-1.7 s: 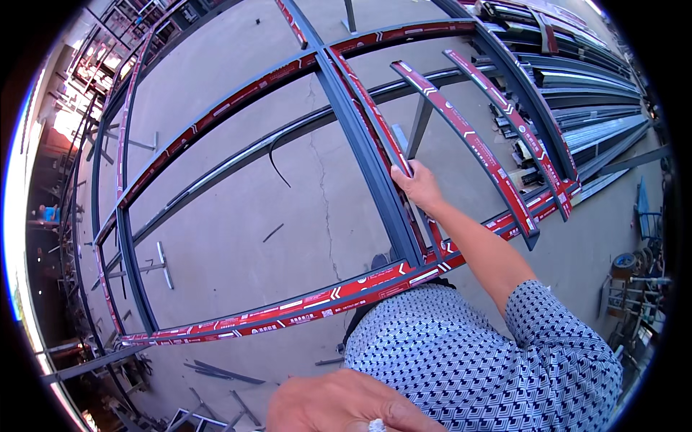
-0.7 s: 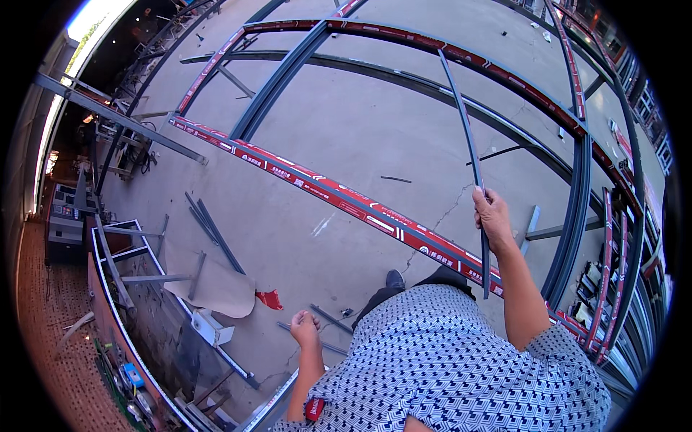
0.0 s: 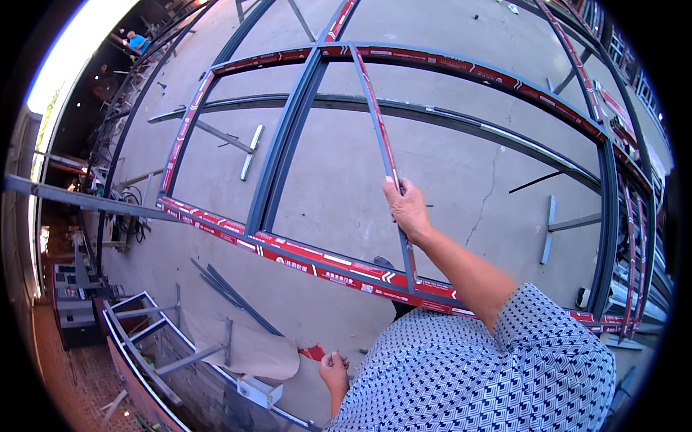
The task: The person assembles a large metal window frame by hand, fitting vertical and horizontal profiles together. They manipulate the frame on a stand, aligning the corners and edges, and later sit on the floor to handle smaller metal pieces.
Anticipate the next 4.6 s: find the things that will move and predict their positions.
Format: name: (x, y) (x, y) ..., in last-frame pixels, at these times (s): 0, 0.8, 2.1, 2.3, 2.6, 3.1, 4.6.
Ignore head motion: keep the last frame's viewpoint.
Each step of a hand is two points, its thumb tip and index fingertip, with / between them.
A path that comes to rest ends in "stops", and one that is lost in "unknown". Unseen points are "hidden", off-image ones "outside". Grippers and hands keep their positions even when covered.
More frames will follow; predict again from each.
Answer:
metal bead strip with red film: (386, 157) (298, 136) (286, 167) (287, 143) (293, 129) (297, 127) (369, 117)
left hand: (334, 351)/(337, 353) (231, 239)/(234, 236) (262, 217)/(261, 210) (268, 223)/(263, 205) (277, 226)/(266, 201) (279, 225)/(269, 200) (488, 286)/(480, 277)
right hand: (384, 178)/(387, 189) (292, 152)/(305, 164) (279, 155)/(298, 170) (283, 158)/(301, 172) (287, 154)/(307, 170) (291, 153)/(311, 168) (465, 369)/(465, 367)

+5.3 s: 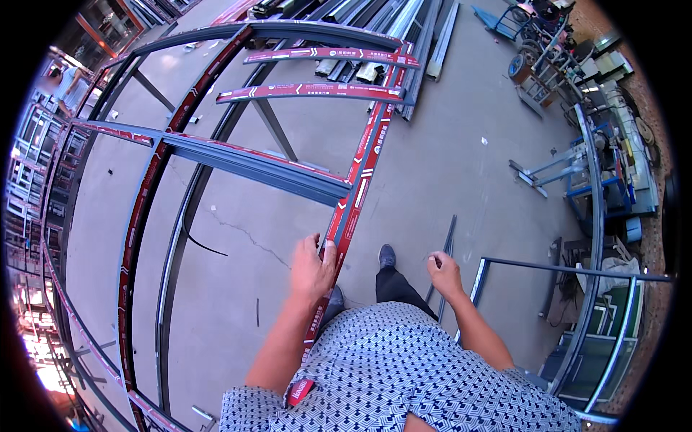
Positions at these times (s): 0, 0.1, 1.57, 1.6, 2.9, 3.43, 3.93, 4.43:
metal bead strip with red film: (257, 154) (257, 154) (252, 192) (257, 195) (246, 192) (258, 195) stops
left hand: (329, 245)/(315, 238) (344, 234)/(327, 228) (256, 198)/(234, 176) (250, 203)/(230, 181) (253, 183)/(267, 203) (255, 174)/(264, 196) stops
right hand: (431, 258)/(430, 258) (437, 228)/(436, 226) (353, 147)/(338, 130) (358, 142)/(339, 126) (350, 165)/(350, 163) stops

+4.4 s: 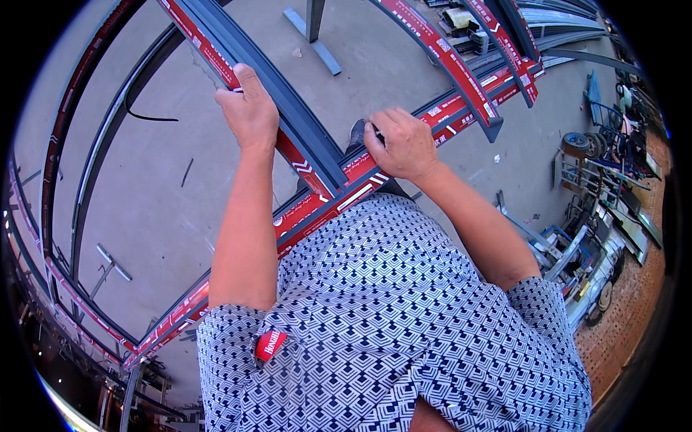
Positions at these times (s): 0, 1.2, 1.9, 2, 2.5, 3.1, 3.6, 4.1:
metal bead strip with red film: (237, 86) (226, 65) (223, 69) (222, 70) (220, 70) (221, 71) (219, 71) (234, 85)

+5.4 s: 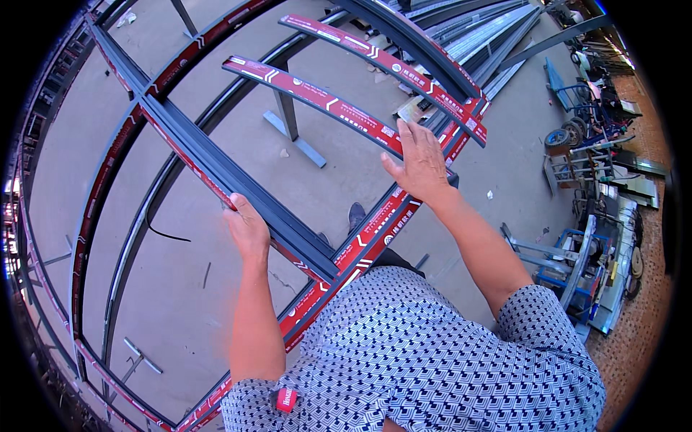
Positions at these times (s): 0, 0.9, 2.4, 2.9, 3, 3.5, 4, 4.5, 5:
metal bead strip with red film: (341, 109) (265, 155) (248, 181) (253, 186) (252, 185) (253, 187) (253, 186) (255, 187) (247, 179)
right hand: (391, 148)/(403, 117) (311, 185)/(318, 207) (270, 217)/(289, 209) stops

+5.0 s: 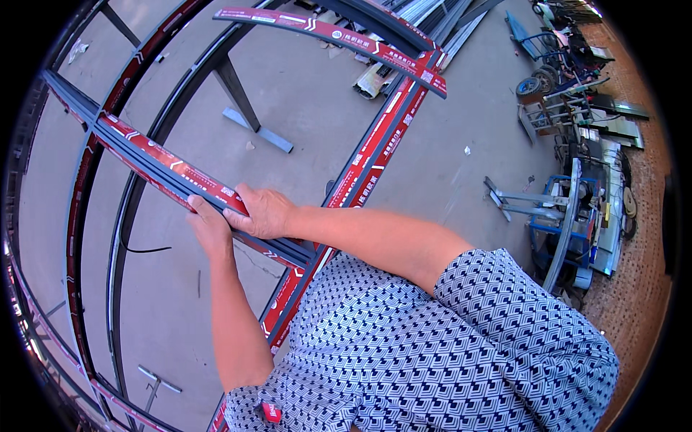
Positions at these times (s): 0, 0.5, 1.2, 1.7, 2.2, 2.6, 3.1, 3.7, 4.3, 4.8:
metal bead strip with red film: (182, 202) (180, 209) (165, 184) (165, 184) (165, 184) (165, 184) hidden hidden hidden hidden
metal bead strip with red film: (200, 180) (178, 175) stops
metal bead strip with red film: (341, 37) (341, 37) (340, 59) (335, 20) (312, 29) (313, 27) (316, 34) (324, 37) (337, 26) (340, 23)
left hand: (191, 194)/(207, 203) (190, 202)/(201, 213) (306, 103)/(277, 66) (331, 56)/(307, 62) (315, 19)/(321, 42) (311, 16)/(321, 36) (309, 11)/(312, 35) (317, 10)/(306, 36) (317, 9)/(307, 35) (323, 6)/(309, 32)
right hand: (227, 215)/(246, 200) (313, 105)/(325, 72) (405, 71)/(393, 49) (439, 36)/(447, 13) (408, 46)/(406, 37) (405, 52)/(396, 51) (404, 54)/(395, 58) (406, 63)/(405, 65) stops

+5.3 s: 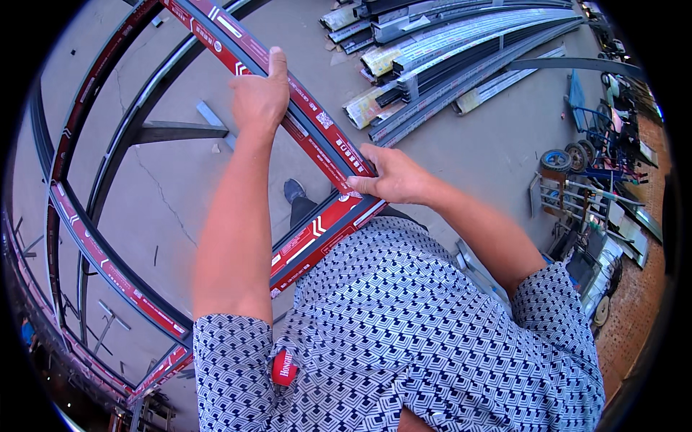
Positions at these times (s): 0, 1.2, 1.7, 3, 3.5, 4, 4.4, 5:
metal bead strip with red film: (259, 92) (275, 80) (279, 74) (263, 50) (278, 77) (281, 78) (279, 75) (261, 60)
left hand: (280, 52)/(243, 82) (305, 54)/(256, 71) (312, 51)/(264, 70) (267, 4)/(229, 25) (260, 1)/(238, 22) (259, 1)/(236, 20) (257, 1)/(232, 20) (247, 5)/(197, 16)
right hand: (350, 182)/(358, 168) (354, 176)/(380, 154) (349, 168)/(380, 147) (354, 165)/(383, 146) (374, 173)/(389, 165) (373, 172)/(389, 167) (371, 174)/(389, 164) (362, 170)/(377, 157)

